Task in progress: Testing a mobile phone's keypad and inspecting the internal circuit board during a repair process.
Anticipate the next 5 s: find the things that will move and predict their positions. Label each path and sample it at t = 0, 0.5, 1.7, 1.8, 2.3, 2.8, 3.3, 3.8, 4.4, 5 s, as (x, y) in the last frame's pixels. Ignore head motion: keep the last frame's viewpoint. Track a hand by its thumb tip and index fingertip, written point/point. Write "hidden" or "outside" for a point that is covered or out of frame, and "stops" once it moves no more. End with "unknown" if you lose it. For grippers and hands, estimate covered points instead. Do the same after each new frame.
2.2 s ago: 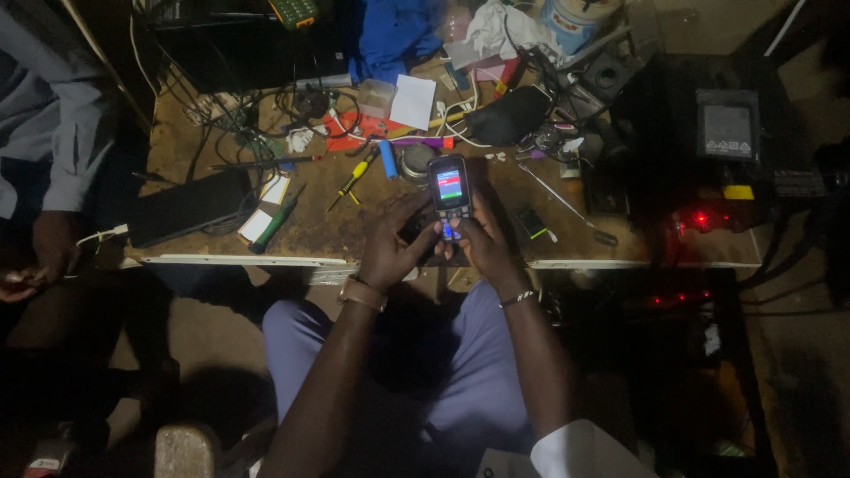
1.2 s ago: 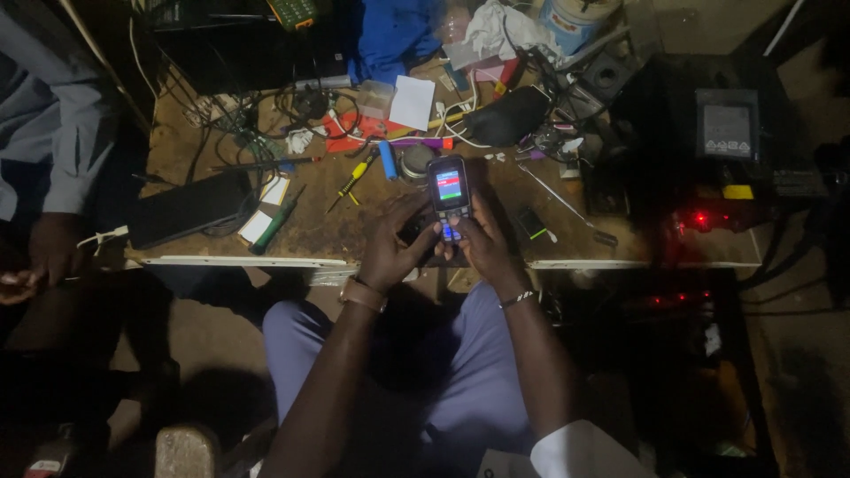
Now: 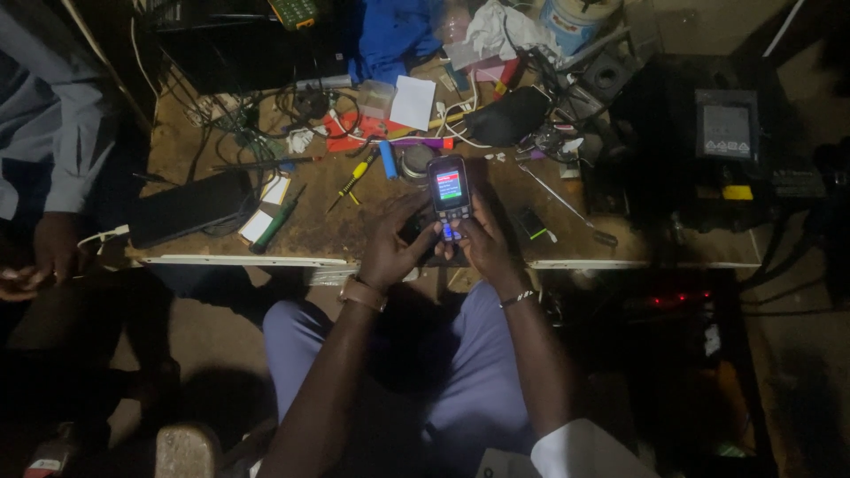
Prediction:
left hand: (442, 228)/(435, 195) (443, 228)/(435, 195) (443, 231)/(435, 195) (443, 229)/(435, 193) (442, 228)/(434, 195) (434, 224)/(430, 193) (435, 223)/(430, 190) (439, 223)/(433, 194) (430, 214)/(428, 184) (434, 222)/(428, 190)
right hand: (450, 222)/(446, 190) (450, 219)/(447, 188) (449, 221)/(444, 193) (450, 223)/(443, 197) (448, 220)/(445, 194) (449, 245)/(444, 197) (447, 240)/(443, 195) (442, 237)/(437, 199) (447, 237)/(437, 186) (444, 230)/(441, 187)

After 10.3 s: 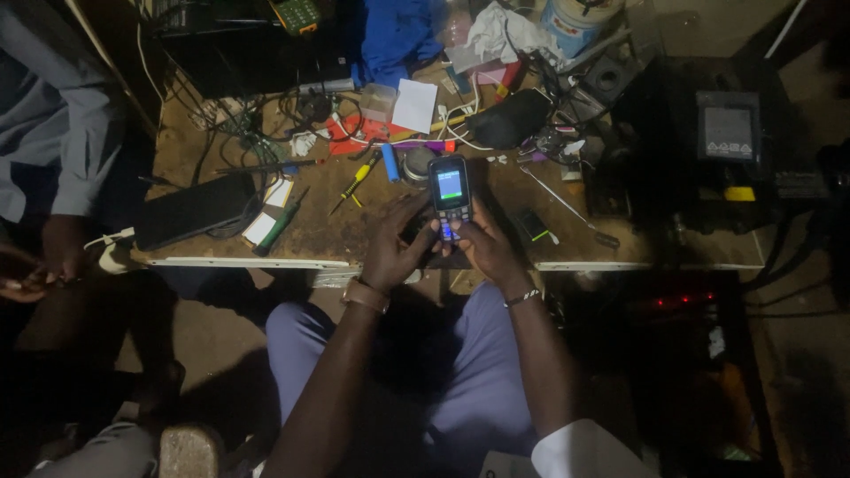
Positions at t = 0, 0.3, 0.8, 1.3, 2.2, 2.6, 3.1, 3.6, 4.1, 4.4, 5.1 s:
right hand: (451, 224)/(444, 195) (451, 219)/(448, 187) (449, 222)/(444, 195) (449, 221)/(444, 191) (447, 233)/(444, 201) (447, 237)/(443, 196) (445, 230)/(446, 198) (447, 234)/(442, 199) (449, 241)/(443, 187) (446, 238)/(440, 188) (460, 227)/(447, 194)

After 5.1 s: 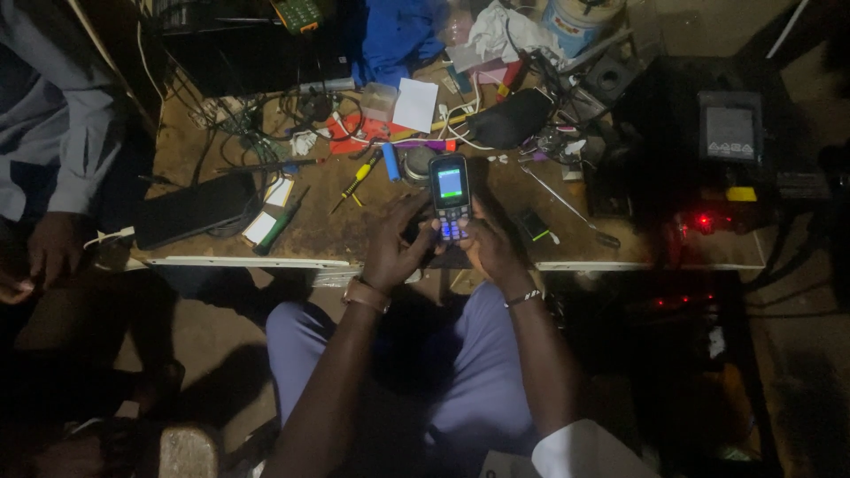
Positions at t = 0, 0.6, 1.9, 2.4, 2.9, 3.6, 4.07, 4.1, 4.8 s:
right hand: (460, 226)/(447, 193) (462, 210)/(441, 193) (463, 213)/(444, 195) (457, 228)/(444, 192) (448, 240)/(441, 191) stops

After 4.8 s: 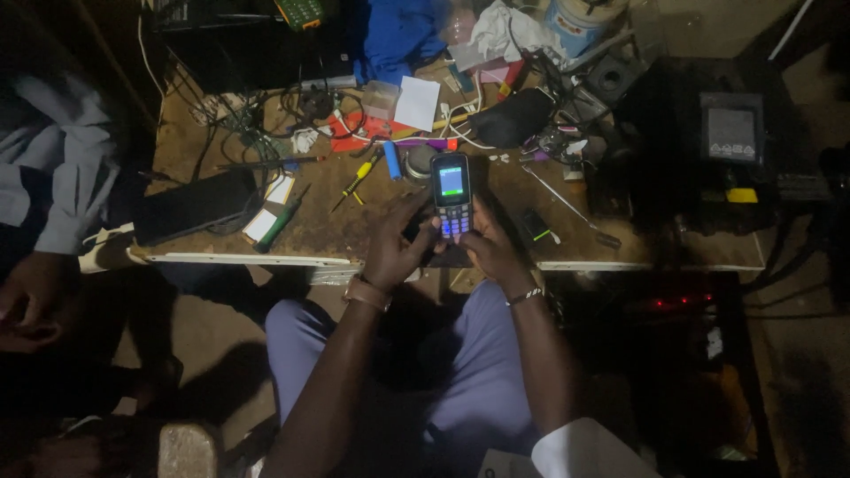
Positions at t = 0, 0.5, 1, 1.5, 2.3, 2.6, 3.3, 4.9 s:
black keypad mobile phone: (453, 197) (453, 198) (454, 199) (453, 198) (453, 197) (452, 197) (452, 197) outside
left hand: (439, 221)/(434, 187) (441, 224)/(436, 193) (445, 222)/(440, 191) (442, 224)/(437, 193) (443, 222)/(439, 197) (443, 219)/(443, 195) (442, 218)/(442, 196) outside
right hand: (450, 241)/(449, 192) (450, 219)/(446, 186) (451, 216)/(447, 194) (449, 223)/(446, 195) (447, 227)/(452, 189) (444, 226)/(449, 187) (443, 229)/(451, 185) (462, 201)/(447, 188)

